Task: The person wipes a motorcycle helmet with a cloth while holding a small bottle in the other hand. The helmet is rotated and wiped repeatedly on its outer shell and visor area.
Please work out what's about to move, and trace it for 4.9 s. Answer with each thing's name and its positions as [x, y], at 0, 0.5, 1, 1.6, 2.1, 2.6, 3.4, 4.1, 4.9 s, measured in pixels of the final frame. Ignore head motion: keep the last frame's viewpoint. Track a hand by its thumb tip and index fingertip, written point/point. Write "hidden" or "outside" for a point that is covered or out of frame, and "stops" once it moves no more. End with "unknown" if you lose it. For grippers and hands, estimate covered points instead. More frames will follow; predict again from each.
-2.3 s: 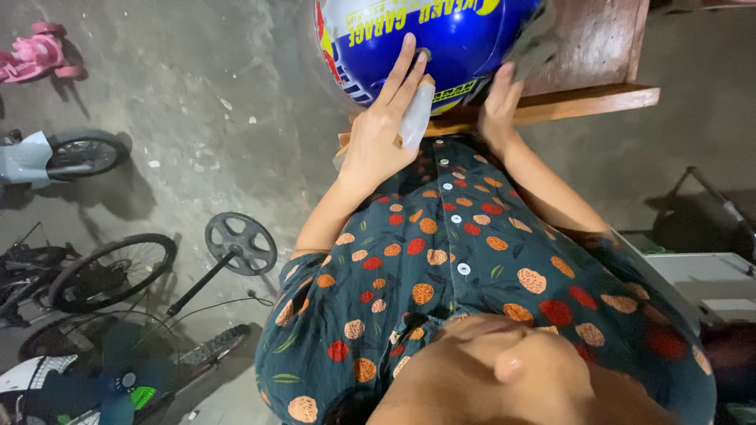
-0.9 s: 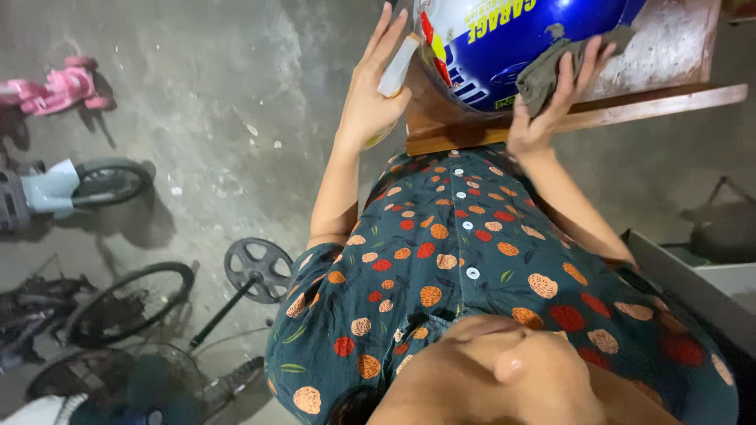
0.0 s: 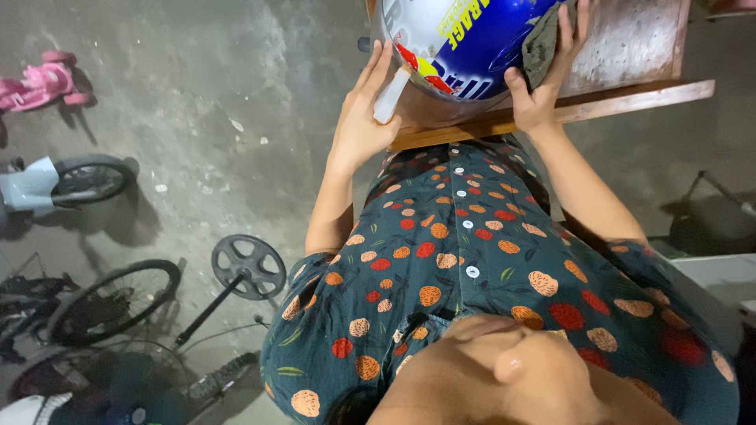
blue and silver motorcycle helmet: [467, 29] [493, 15] outside outside stops
gray cloth: [542, 47] [472, 50] [488, 74] [453, 52] [490, 73] outside outside outside [377, 9]
small translucent bottle with orange tip: [391, 94] [393, 102] [352, 100] [360, 104] [360, 94] [296, 4] outside outside outside
left hand: [389, 115]/[389, 43] [396, 117]/[397, 53] [351, 120]/[363, 53] [367, 112]/[371, 69] [373, 94]/[367, 82] [307, 15]/[302, 6] outside [285, 6]/outside [284, 11]/outside
right hand: [510, 71]/[566, 9] [438, 90]/[426, 41] [463, 106]/[463, 70] [444, 88]/[417, 62] [489, 97]/[487, 68] [421, 8]/outside outside outside [390, 36]/[361, 11]

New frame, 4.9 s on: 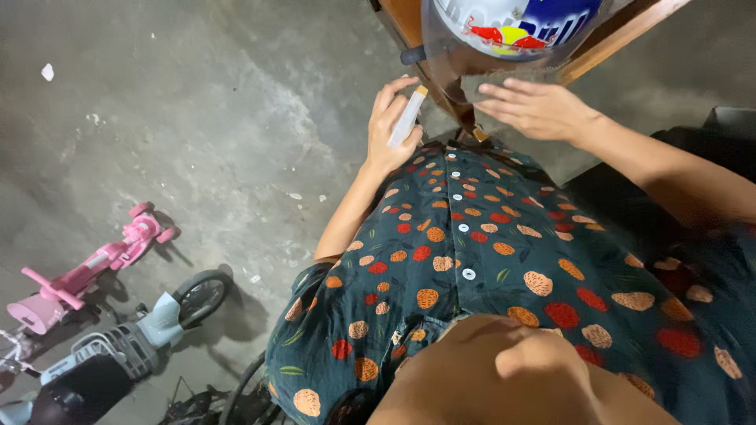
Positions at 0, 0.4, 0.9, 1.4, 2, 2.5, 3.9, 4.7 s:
blue and silver motorcycle helmet: [517, 24] [517, 24] [517, 24] [517, 24] [517, 24] [517, 24] [580, 65] [710, 85]
gray cloth: [490, 90] [453, 49] [494, 60] [475, 66] [488, 62] [501, 59] [557, 82] [544, 104]
small translucent bottle with orange tip: [408, 117] [412, 119] [408, 119] [412, 111] [416, 112] [413, 109] [441, 135] [447, 139]
left hand: [412, 126]/[412, 115] [420, 125]/[418, 117] [415, 125]/[416, 114] [419, 116]/[420, 103] [420, 118]/[425, 103] [418, 117]/[420, 105] [446, 142]/[457, 125] [461, 149]/[465, 133]
right hand: [507, 108]/[475, 97] [461, 76]/[449, 38] [511, 82]/[491, 51] [497, 113]/[478, 86] [465, 54]/[454, 11] [515, 83]/[488, 72] [559, 94]/[538, 98] [548, 129]/[524, 133]

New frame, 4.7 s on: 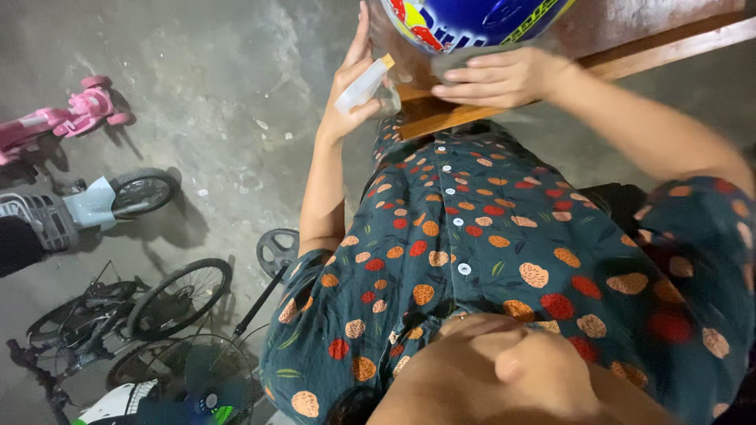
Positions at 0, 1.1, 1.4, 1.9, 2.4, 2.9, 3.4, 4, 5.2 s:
blue and silver motorcycle helmet: [467, 17] outside outside outside outside outside outside outside outside
gray cloth: [467, 61] outside outside outside outside outside [412, 25] [381, 43] [423, 22]
small translucent bottle with orange tip: [364, 85] [296, 45] [316, 46] [314, 37] [315, 29] [314, 38] [314, 40] [323, 53] [329, 88]
left hand: [377, 99]/[385, 82] [308, 66]/[308, 53] [327, 64]/[328, 51] [322, 56]/[325, 43] [323, 45]/[326, 35] [322, 53]/[325, 42] [324, 57]/[323, 47] [329, 69]/[332, 58] [336, 97]/[339, 80]
right hand: [469, 91]/[442, 91] [398, 36]/[366, 11] [360, 6]/outside outside [392, 25]/outside outside [431, 77]/[414, 47] [409, 69]/[389, 54] [405, 59]/[387, 51]

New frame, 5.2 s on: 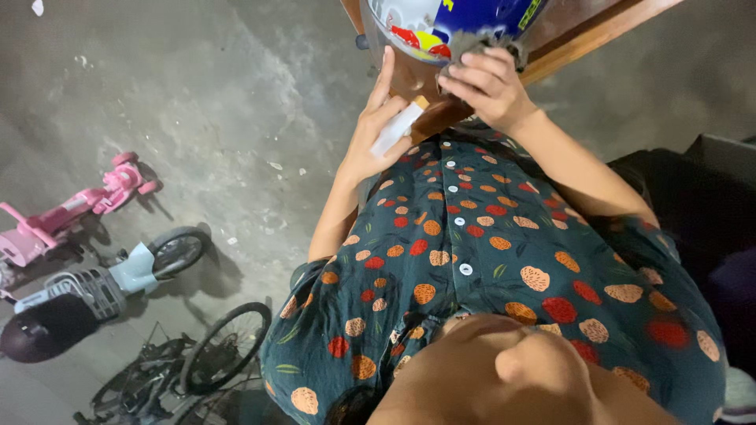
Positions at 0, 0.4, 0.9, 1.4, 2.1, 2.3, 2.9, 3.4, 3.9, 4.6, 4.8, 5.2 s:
blue and silver motorcycle helmet: [455, 24] [474, 34] [477, 50] [511, 37] [511, 37] [511, 37] [474, 4] [475, 17] [504, 13] [465, 46] [458, 49] [473, 44]
gray cloth: [482, 52] [512, 62] [512, 69] [501, 85] [487, 69] [475, 32] [554, 11] [549, 9] [582, 7] [562, 31] [558, 35] outside
small translucent bottle with orange tip: [399, 126] [406, 126] [398, 117] [392, 120] [386, 135] [405, 138] [449, 134] [484, 114] [486, 109] [467, 126] [462, 128] [471, 130]
left hand: [406, 134]/[409, 117] [411, 127]/[414, 115] [406, 125]/[413, 100] [402, 123]/[403, 112] [391, 141]/[393, 130] [407, 147]/[412, 118] [453, 134]/[451, 116] [489, 119]/[490, 84] [490, 114]/[495, 69] [466, 131]/[476, 93] [459, 129]/[468, 96] [470, 137]/[483, 101]
right hand: [463, 88]/[447, 83] [494, 86]/[486, 83] [518, 76]/[526, 57] [480, 111]/[473, 106] [485, 91]/[470, 83] [464, 76]/[442, 61] [567, 18]/outside outside [584, 20]/outside [559, 37]/[588, 3] [554, 42]/[585, 6] outside

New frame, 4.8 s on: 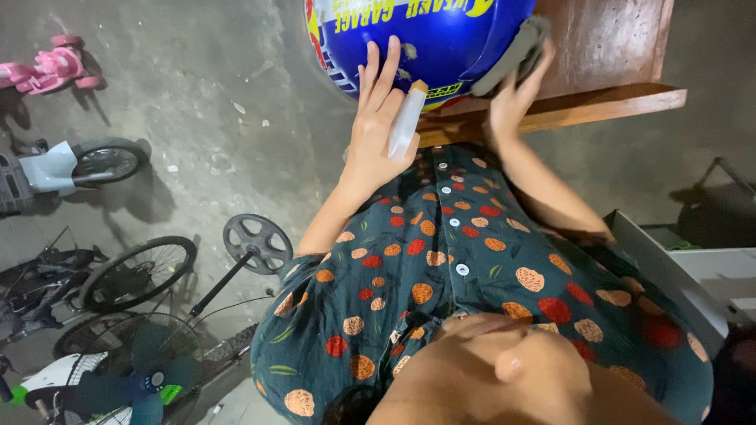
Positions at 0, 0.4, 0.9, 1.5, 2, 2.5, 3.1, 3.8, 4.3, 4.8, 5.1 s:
blue and silver motorcycle helmet: [419, 35] [435, 36] [429, 32] [435, 28] [434, 38] [433, 47] [415, 45] [541, 33] [559, 29] [553, 38] [559, 37]
gray cloth: [514, 57] [531, 12] [521, 81] [522, 50] [531, 36] [545, 45] [548, 64] [616, 41] outside outside outside
small translucent bottle with orange tip: [406, 120] [415, 126] [410, 132] [416, 132] [413, 132] [419, 132] [404, 138] [524, 138] [567, 126] [569, 139] [559, 142]
left hand: [403, 121]/[419, 89] [412, 132]/[432, 98] [410, 130]/[426, 101] [415, 131]/[430, 101] [411, 129]/[427, 101] [424, 126]/[438, 103] [405, 134]/[428, 107] [525, 144]/[545, 102] [569, 129]/[574, 95] [572, 129]/[574, 107] [562, 141]/[573, 109]
right hand: [510, 62]/[542, 36] [540, 17]/outside [521, 91]/[544, 58] [519, 77]/[544, 42] [540, 47]/[536, 30] [561, 46]/[566, 38] [553, 57]/[560, 52] [610, 52]/[631, 31] [611, 16]/outside outside outside

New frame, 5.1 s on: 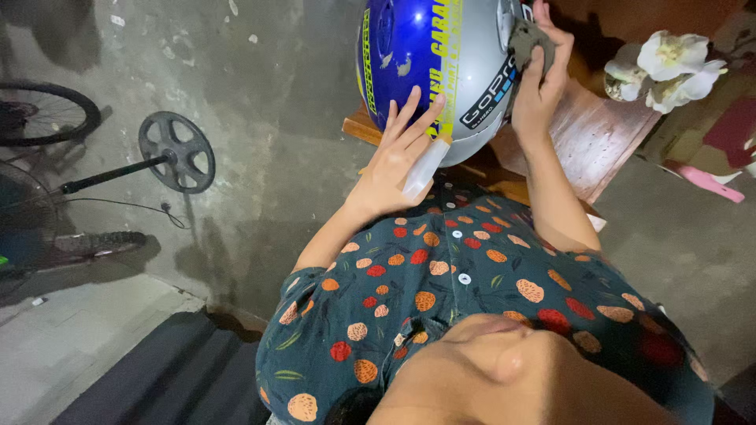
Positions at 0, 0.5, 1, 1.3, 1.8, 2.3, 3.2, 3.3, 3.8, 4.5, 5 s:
blue and silver motorcycle helmet: [442, 66] [443, 63] [452, 57] [450, 50] [450, 56] [441, 75] [411, 96] [415, 98] [413, 98] [427, 111] [442, 122]
gray cloth: [529, 47] [500, 125] [542, 38] [513, 103] [520, 112] [523, 79] [485, 135] [503, 126] [495, 135] [482, 145] [437, 168]
small translucent bottle with orange tip: [426, 166] [438, 162] [438, 161] [433, 161] [432, 161] [424, 163] [407, 159] [402, 158] [396, 156] [359, 196] [375, 179]
left hand: [430, 166]/[446, 142] [439, 168]/[450, 140] [437, 162]/[452, 137] [439, 153]/[453, 133] [434, 156]/[449, 134] [425, 167]/[440, 144] [401, 168]/[427, 147] [400, 166]/[427, 145] [396, 167]/[417, 153] [364, 198]/[382, 182] [378, 185]/[397, 166]
right hand: [537, 47]/[535, 29] [493, 129]/[502, 108] [544, 49]/[551, 29] [515, 111]/[522, 93] [517, 117]/[529, 96] [526, 96]/[541, 80] [478, 144]/[500, 128] [497, 123]/[520, 108] [488, 139]/[505, 124] [483, 160]/[477, 144] [449, 182]/[432, 178]

